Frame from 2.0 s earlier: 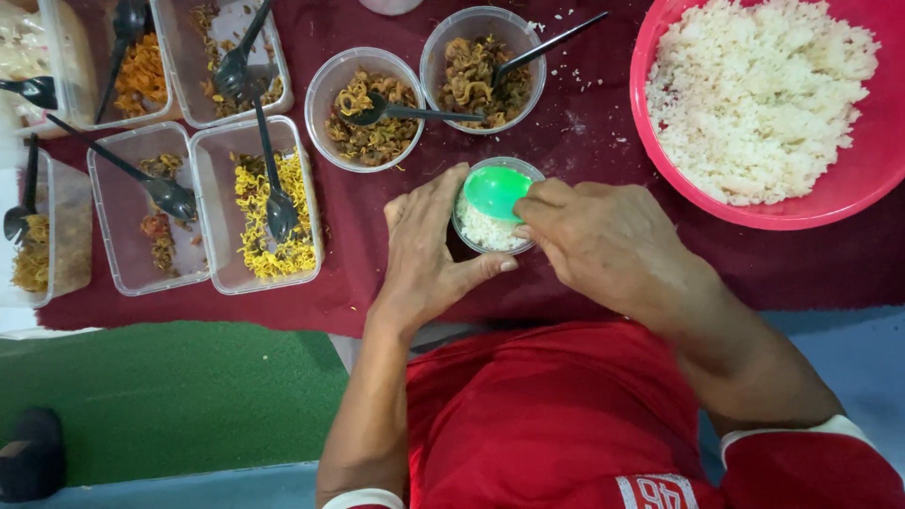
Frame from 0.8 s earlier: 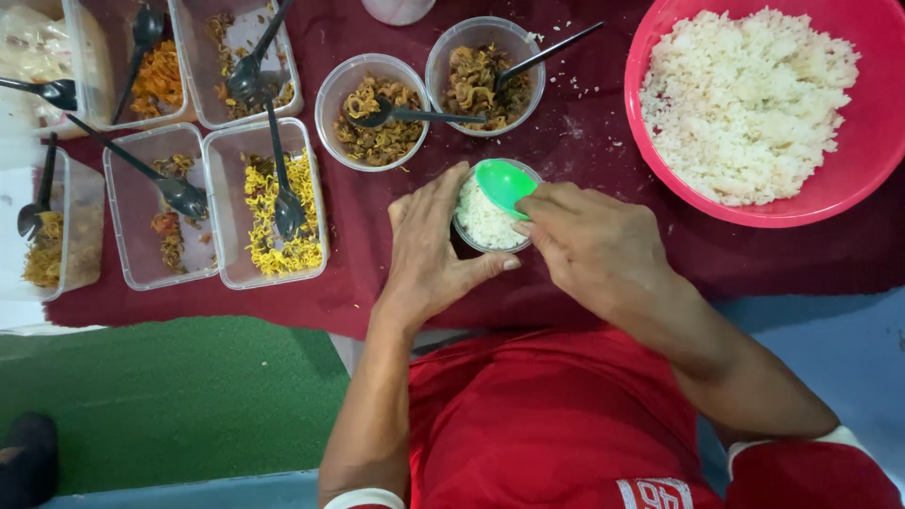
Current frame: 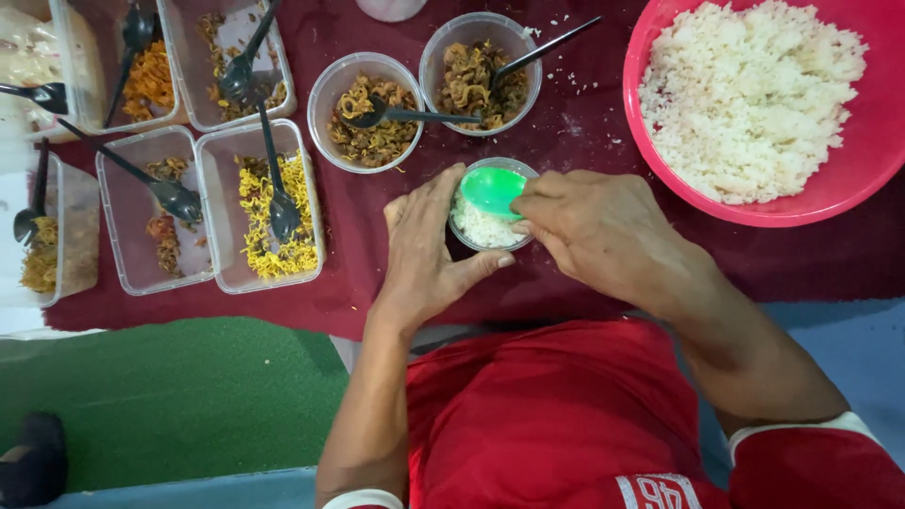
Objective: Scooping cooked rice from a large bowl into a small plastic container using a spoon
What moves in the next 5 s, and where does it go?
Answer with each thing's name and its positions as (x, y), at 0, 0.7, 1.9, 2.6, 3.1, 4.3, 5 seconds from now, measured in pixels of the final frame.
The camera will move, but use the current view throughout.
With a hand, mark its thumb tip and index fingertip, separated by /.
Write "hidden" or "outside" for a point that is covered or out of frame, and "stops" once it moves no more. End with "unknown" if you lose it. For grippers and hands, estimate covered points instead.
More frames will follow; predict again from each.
green plastic rice spoon: (498, 192) (518, 198) (499, 195) (499, 194) (507, 193) stops
right hand: (518, 221)/(526, 224) (536, 223)/(524, 213) (520, 227)/(518, 221) (521, 226)/(522, 227) (521, 228)/(511, 211) (530, 221)/(541, 228) (520, 225)/(514, 209)

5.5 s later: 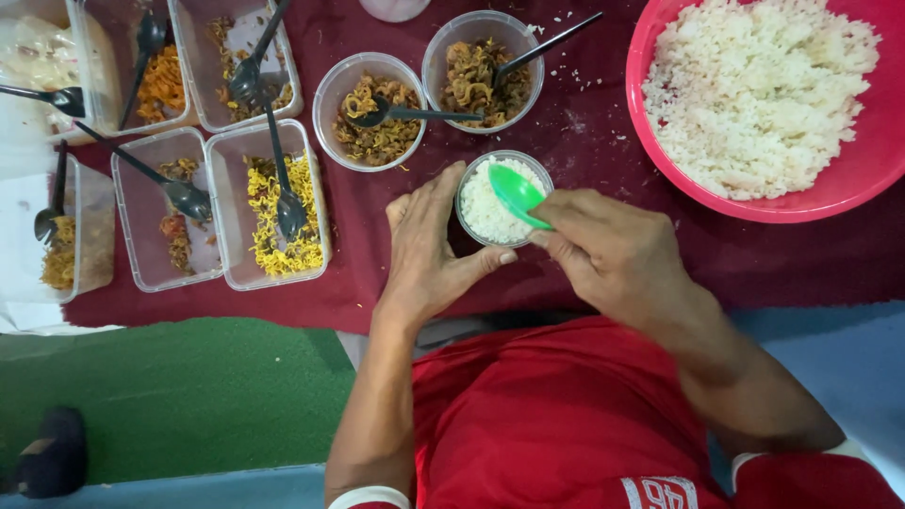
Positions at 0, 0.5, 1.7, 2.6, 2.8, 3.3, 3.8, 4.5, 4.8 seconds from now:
green plastic rice spoon: (520, 195) (509, 182) (501, 199) (502, 188) (500, 190) (507, 194) (519, 184) (535, 184) (528, 209)
small round clear container of rice: (505, 199) (504, 199) (502, 203) (500, 203) (498, 202) (499, 202) (499, 203) (496, 204) (500, 220)
left hand: (516, 264)/(463, 166) (515, 263)/(463, 167) (519, 270)/(461, 165) (517, 267)/(461, 166) (516, 267)/(462, 166) (520, 268)/(457, 163) (522, 273)/(461, 166) (522, 276)/(457, 163) (527, 296)/(479, 171)
right hand: (533, 229)/(524, 216) (526, 212)/(524, 206) (515, 235)/(511, 224) (525, 222)/(522, 221) (534, 220)/(533, 222) (521, 226)/(517, 219) (534, 215)/(523, 203) (549, 215)/(538, 200) (543, 239)/(531, 229)

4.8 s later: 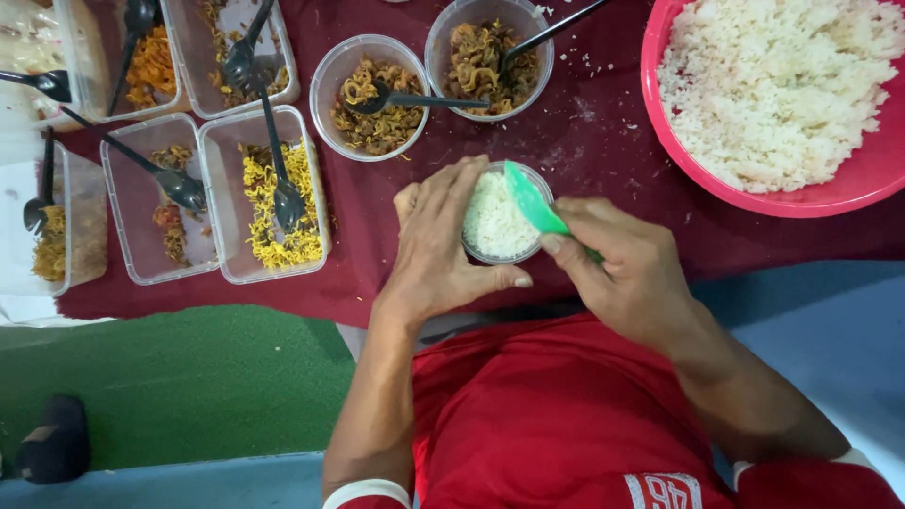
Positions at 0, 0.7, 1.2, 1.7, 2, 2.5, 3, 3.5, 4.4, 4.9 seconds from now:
green plastic rice spoon: (534, 202) (516, 197) (503, 201) (518, 200) (535, 188) (511, 187) (507, 191) (522, 185) (515, 183) (507, 185)
left hand: (532, 292)/(483, 162) (527, 282)/(475, 162) (525, 278)/(476, 165) (526, 274)/(463, 156) (523, 265)/(468, 161) (523, 268)/(468, 161) (518, 263)/(468, 164) (519, 258)/(469, 161) (523, 266)/(466, 158) (518, 257)/(467, 161)
right hand: (550, 234)/(538, 223) (522, 242)/(523, 209) (523, 244)/(532, 233) (524, 247)/(524, 226) (544, 228)/(540, 210) (535, 220)/(535, 218) (547, 220)/(545, 226) (533, 224)/(530, 209) (531, 219)/(528, 208) (535, 217)/(540, 215)

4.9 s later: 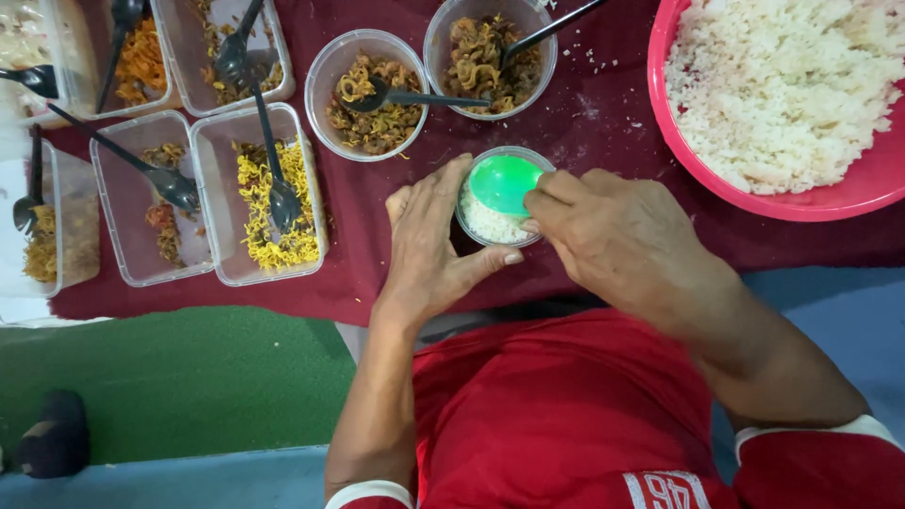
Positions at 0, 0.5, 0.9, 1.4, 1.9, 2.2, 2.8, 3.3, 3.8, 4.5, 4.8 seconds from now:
green plastic rice spoon: (509, 185) (520, 185) (515, 205) (514, 175) (507, 176) (508, 173) (495, 216) (511, 194) (497, 193) (508, 200) (507, 208)
right hand: (537, 218)/(542, 216) (535, 218)/(535, 205) (530, 242)/(528, 221) (529, 208)/(539, 207) (566, 209)/(548, 209) (547, 207)/(548, 205) (521, 255)/(511, 235) (532, 233)/(532, 223) (518, 231)/(531, 228) (525, 240)/(519, 218) (517, 251)/(516, 234)

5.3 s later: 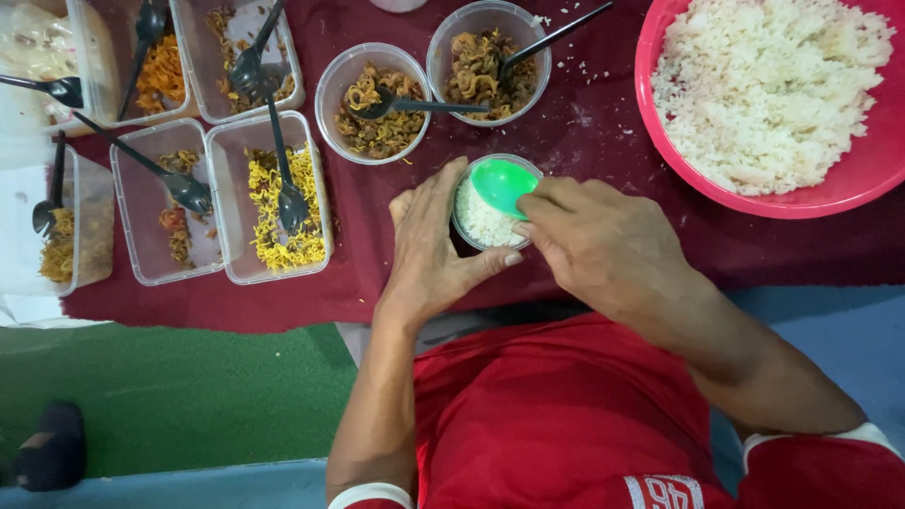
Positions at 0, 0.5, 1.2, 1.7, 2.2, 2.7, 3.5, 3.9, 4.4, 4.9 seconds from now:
green plastic rice spoon: (508, 188) (496, 192) (505, 207) (506, 192) (504, 192) (508, 191) (514, 187) (508, 189) (513, 185) (522, 198)
right hand: (522, 223)/(516, 208) (527, 223)/(527, 219) (517, 241)/(521, 231) (517, 234)/(521, 216) (528, 224)/(534, 223) (527, 224)/(519, 213) (529, 224)/(527, 212) (534, 221)/(540, 220) (533, 218)/(530, 210) (529, 237)/(525, 218)

